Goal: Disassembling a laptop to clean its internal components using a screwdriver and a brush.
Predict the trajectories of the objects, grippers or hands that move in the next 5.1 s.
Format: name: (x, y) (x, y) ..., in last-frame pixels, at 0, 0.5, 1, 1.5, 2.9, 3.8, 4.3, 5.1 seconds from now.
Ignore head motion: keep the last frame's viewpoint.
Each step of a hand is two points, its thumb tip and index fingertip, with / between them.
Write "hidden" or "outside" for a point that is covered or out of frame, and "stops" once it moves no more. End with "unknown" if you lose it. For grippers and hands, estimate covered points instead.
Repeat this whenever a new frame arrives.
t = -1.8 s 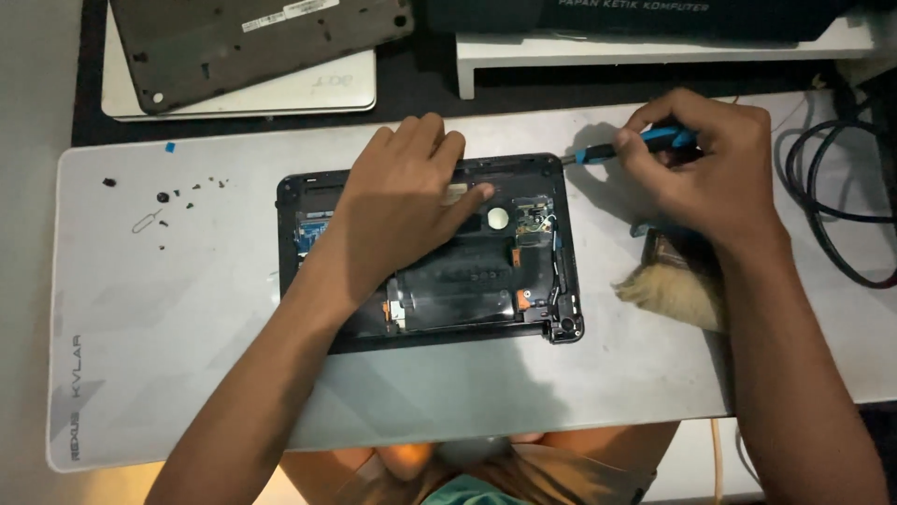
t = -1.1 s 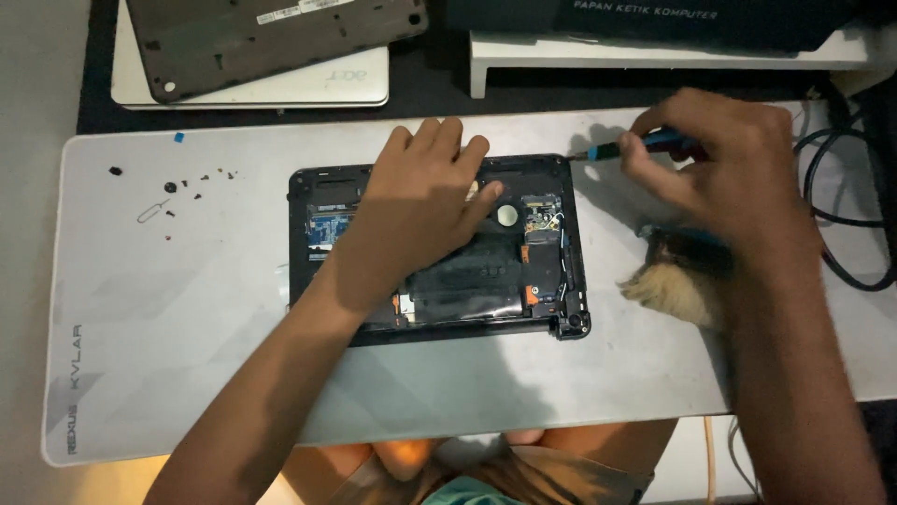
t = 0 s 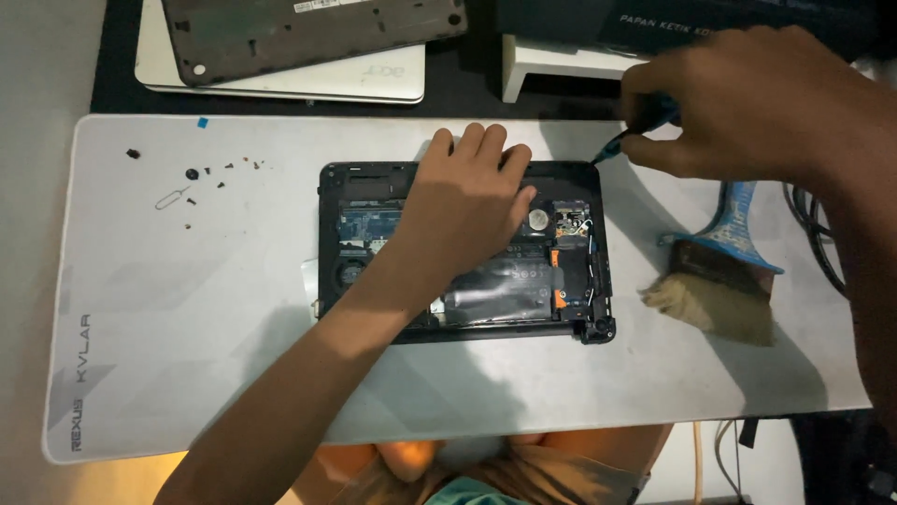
blue and black screwdriver: (631, 130) (635, 132) (640, 129) (638, 130) (619, 136) (531, 136) (520, 152) (560, 125)
left hand: (527, 179)/(508, 153) (529, 178)/(512, 152) (529, 178)/(512, 152) (530, 177)/(509, 151) (526, 178)/(510, 152) (472, 155)/(471, 150) (166, 131)/(170, 112) (209, 155)/(209, 153)
right hand: (656, 144)/(662, 110) (662, 151)/(661, 118) (661, 150)/(665, 115) (659, 152)/(663, 116) (653, 146)/(629, 141) (548, 157)/(536, 133) (531, 167)/(522, 141) (570, 141)/(562, 117)

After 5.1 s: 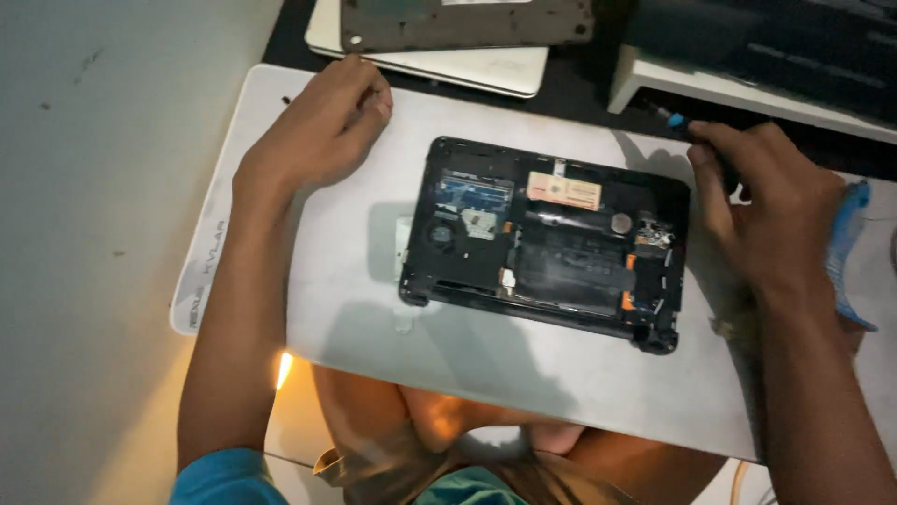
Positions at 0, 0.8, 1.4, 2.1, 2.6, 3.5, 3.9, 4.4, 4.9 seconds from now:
blue and black screwdriver: (697, 135) (678, 153) (665, 158) (674, 164) (663, 162) (659, 157) (657, 159) (660, 149) (661, 148)
left hand: (380, 109)/(378, 107) (527, 86)/(524, 90) (504, 137)/(506, 137) (484, 110)/(482, 111) (489, 146)/(490, 140) (461, 106)/(465, 104) (464, 129)/(459, 130) (336, 111)/(348, 106) (316, 102)/(331, 95)
right hand: (702, 152)/(701, 127) (677, 164)/(676, 133) (664, 167)/(665, 141) (676, 171)/(675, 148) (664, 170)/(665, 146) (665, 173)/(665, 147) (661, 171)/(663, 148) (664, 161)/(668, 141) (663, 162)/(669, 141)

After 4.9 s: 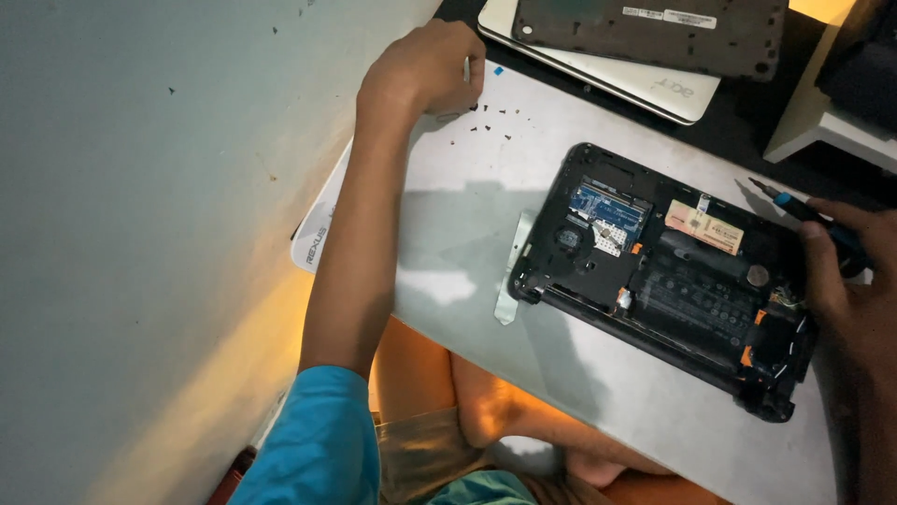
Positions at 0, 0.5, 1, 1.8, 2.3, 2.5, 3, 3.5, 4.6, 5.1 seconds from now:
blue and black screwdriver: (810, 217) (808, 217) (803, 220) (769, 262) (753, 267) (750, 267) (730, 263) (721, 286) (720, 303) (735, 264)
left hand: (452, 90)/(466, 87) (462, 96)/(468, 99) (458, 133)/(472, 123) (675, 227)/(680, 228) (669, 239)/(672, 233) (664, 242)/(668, 235) (664, 240)/(670, 233) (658, 254)/(671, 255) (678, 284)/(693, 286) (659, 274)/(670, 269)
right hand: (810, 232)/(822, 212) (802, 230)/(810, 213) (806, 233)/(811, 217) (767, 272)/(771, 251) (754, 278)/(757, 260) (746, 277)/(752, 257) (739, 287)/(744, 268) (746, 302)/(745, 282) (751, 332)/(749, 306) (731, 296)/(717, 253)

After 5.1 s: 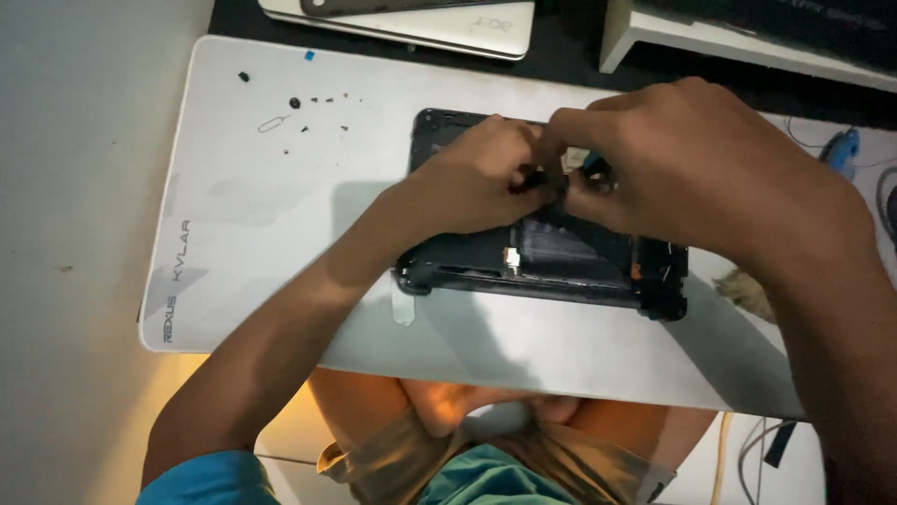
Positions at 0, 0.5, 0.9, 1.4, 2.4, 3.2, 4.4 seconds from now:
blue and black screwdriver: (594, 167) (592, 144) (602, 136) (616, 126) (609, 151) (601, 150) (611, 158)
left hand: (537, 197)/(546, 189) (531, 187)/(547, 181) (569, 197)/(556, 168) (572, 180)/(564, 172) (586, 213)/(601, 183) (572, 202)/(581, 183) (515, 102)/(495, 114)
right hand: (599, 199)/(576, 161) (587, 172)/(626, 136) (563, 134)/(597, 93) (613, 147)/(621, 102) (553, 140)/(643, 148) (554, 160)/(621, 139) (596, 165)/(644, 145)

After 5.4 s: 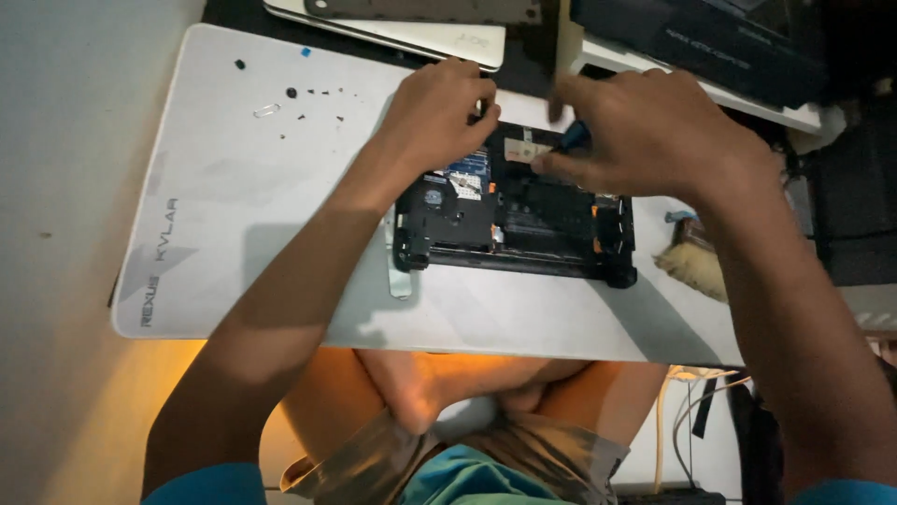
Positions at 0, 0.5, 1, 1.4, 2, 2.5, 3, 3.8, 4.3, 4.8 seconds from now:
blue and black screwdriver: (572, 137) (565, 146) (580, 135) (571, 125) (570, 138) (559, 129) (563, 132) (603, 115) (592, 123) (583, 130)
left hand: (491, 108)/(479, 111) (493, 107)/(480, 109) (490, 107)/(481, 106) (487, 108)/(478, 106) (490, 109)/(482, 100) (485, 108)/(479, 105) (476, 85)/(463, 90) (488, 108)/(472, 117) (428, 158)/(447, 120) (415, 161)/(432, 117)
right hand: (561, 165)/(575, 109) (558, 125)/(596, 124) (579, 150)/(608, 142) (562, 134)/(597, 131) (575, 154)/(601, 144) (562, 141)/(573, 133) (556, 154)/(570, 130) (603, 116)/(598, 93) (596, 127)/(593, 110) (587, 133)/(585, 120)

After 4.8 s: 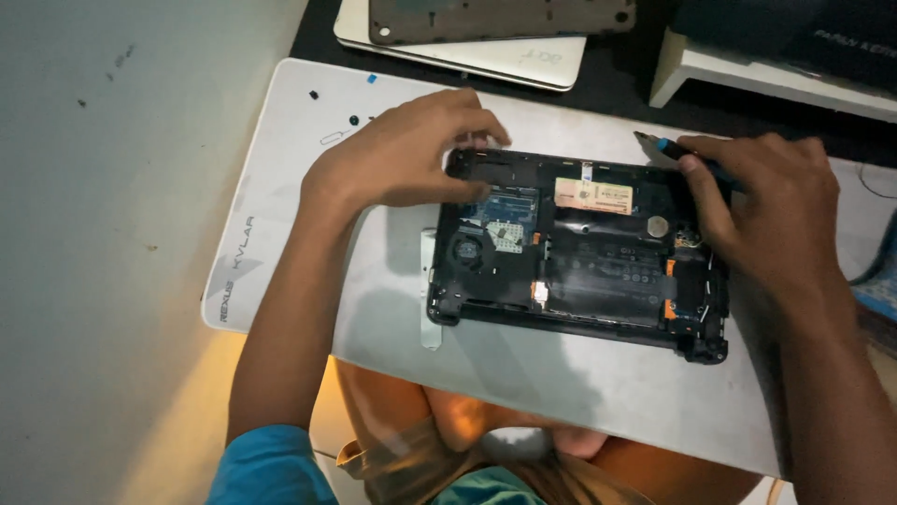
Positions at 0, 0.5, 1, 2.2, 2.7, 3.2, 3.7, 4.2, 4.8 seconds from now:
blue and black screwdriver: (690, 159) (688, 153) (694, 153) (725, 159) (707, 171) (670, 163) (669, 160) (659, 170) (712, 167)
black laptop with exposed internals: (580, 251) (582, 246) (582, 248) (570, 252) (560, 242) (557, 244) (556, 250) (556, 259) (562, 258)
left hand: (468, 193)/(492, 145) (471, 188)/(470, 148) (480, 177)/(476, 150) (498, 205)/(527, 166) (507, 191)/(538, 149) (519, 190)/(536, 150) (527, 184)/(529, 156) (539, 182)/(533, 164) (475, 199)/(452, 157)
right hand: (694, 164)/(695, 146) (695, 162)/(690, 144) (697, 169)/(700, 145) (719, 156)/(717, 137) (728, 185)/(717, 154) (637, 177)/(657, 172) (636, 189)/(659, 184) (623, 198)/(643, 180) (711, 176)/(729, 158)

